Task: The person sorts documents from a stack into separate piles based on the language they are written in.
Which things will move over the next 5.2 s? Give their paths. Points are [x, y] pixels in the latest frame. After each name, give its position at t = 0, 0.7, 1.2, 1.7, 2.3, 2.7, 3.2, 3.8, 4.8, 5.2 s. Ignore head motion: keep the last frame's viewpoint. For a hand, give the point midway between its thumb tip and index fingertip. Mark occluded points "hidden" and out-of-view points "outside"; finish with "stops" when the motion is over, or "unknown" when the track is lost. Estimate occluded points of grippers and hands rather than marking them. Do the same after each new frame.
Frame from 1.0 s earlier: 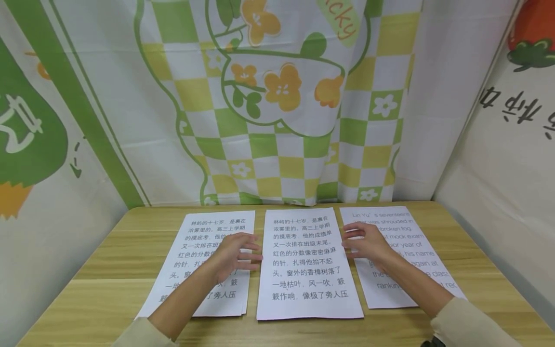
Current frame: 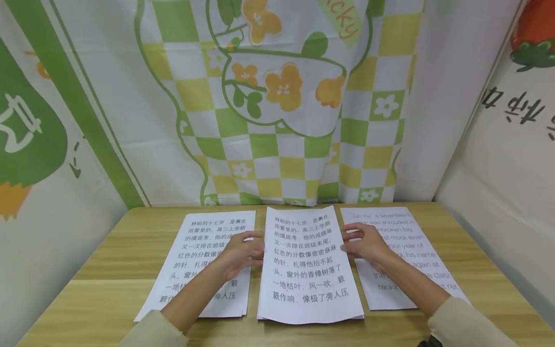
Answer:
white sheet with Chinese text: [304, 259] [304, 259] [289, 256] [280, 254] [265, 253] [253, 252] [237, 253] [222, 254] [208, 257] [209, 258]
left hand: [257, 240] [258, 240] [242, 235] [234, 234] [219, 234] [207, 236] [191, 236] [175, 239] [164, 242] [165, 241]
right hand: [333, 236] [330, 235] [318, 229] [308, 225] [292, 223] [281, 223] [269, 222] [255, 226] [241, 233] [244, 236]

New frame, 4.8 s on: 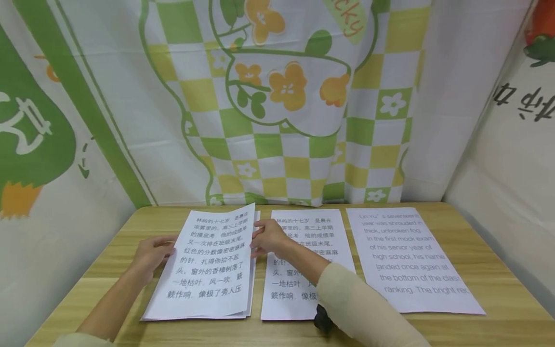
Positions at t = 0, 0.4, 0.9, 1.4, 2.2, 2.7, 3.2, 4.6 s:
left hand: [170, 242] [171, 240] [168, 240] [188, 235] [239, 242] [251, 243] [254, 242] [265, 242]
right hand: [245, 234] [248, 236] [252, 236] [284, 228] [342, 231] [343, 232] [342, 232] [337, 232]

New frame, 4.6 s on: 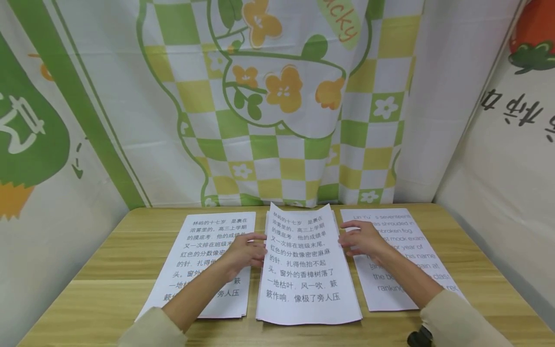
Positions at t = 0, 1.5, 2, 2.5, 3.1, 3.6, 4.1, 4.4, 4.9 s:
white sheet with Chinese text: [304, 259] [300, 256] [290, 251] [272, 247] [252, 249] [237, 246] [225, 249] [219, 254] [209, 260]
left hand: [260, 243] [251, 240] [241, 236] [224, 235] [206, 239] [190, 240] [178, 241] [173, 243] [167, 248]
right hand: [331, 232] [326, 226] [317, 220] [304, 219] [285, 220] [272, 223] [260, 230] [255, 232] [245, 240]

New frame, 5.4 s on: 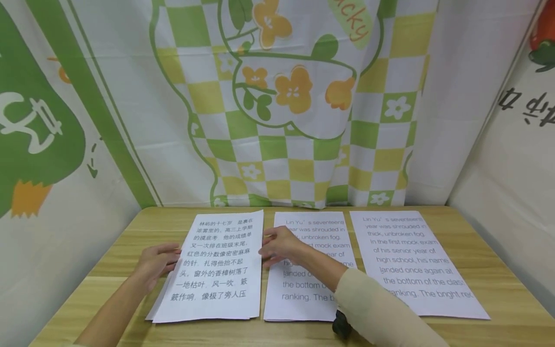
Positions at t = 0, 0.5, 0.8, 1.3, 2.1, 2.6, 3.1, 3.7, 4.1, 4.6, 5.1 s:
left hand: [173, 248] [172, 244] [172, 244] [174, 241] [233, 235] [252, 235] [262, 239] [263, 242] stops
right hand: [254, 241] [253, 243] [253, 242] [254, 242] [300, 236] [324, 234] [341, 231] stops

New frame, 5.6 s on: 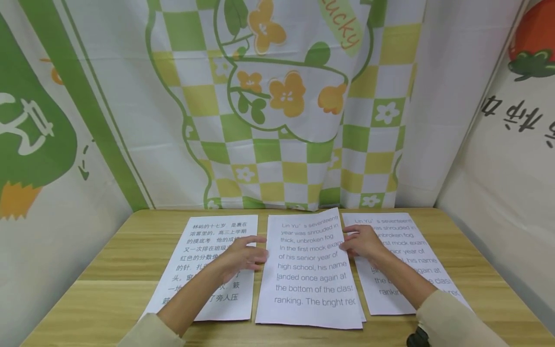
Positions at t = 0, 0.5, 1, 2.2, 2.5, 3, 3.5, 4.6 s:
white sheet with English text: [305, 263] [305, 256] [304, 264] [306, 273] [309, 271] [334, 265] [354, 263] [385, 259]
left hand: [260, 246] [256, 239] [256, 242] [259, 246] [261, 245] [284, 237] [303, 238] [328, 237]
right hand: [333, 238] [329, 238] [331, 240] [330, 239] [333, 234] [351, 229] [372, 226] [399, 227]

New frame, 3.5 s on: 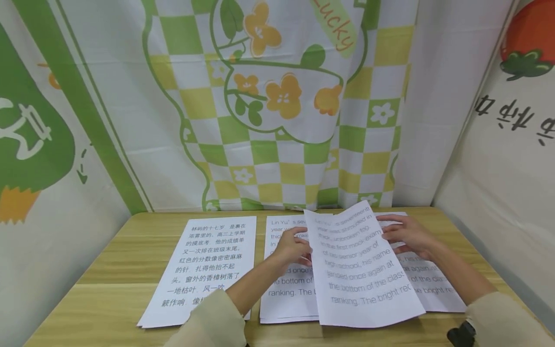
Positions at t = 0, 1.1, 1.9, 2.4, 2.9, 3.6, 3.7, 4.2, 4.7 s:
white sheet with English text: [352, 262] [382, 258] [398, 254] [398, 255] [395, 257] stops
left hand: [301, 238] [326, 237] [343, 239] [347, 243] [345, 241] [342, 238] [342, 238] [336, 236] [299, 231]
right hand: [369, 225] [396, 226] [408, 223] [411, 225] [413, 226] [413, 227] [412, 228] [399, 224] [355, 229]

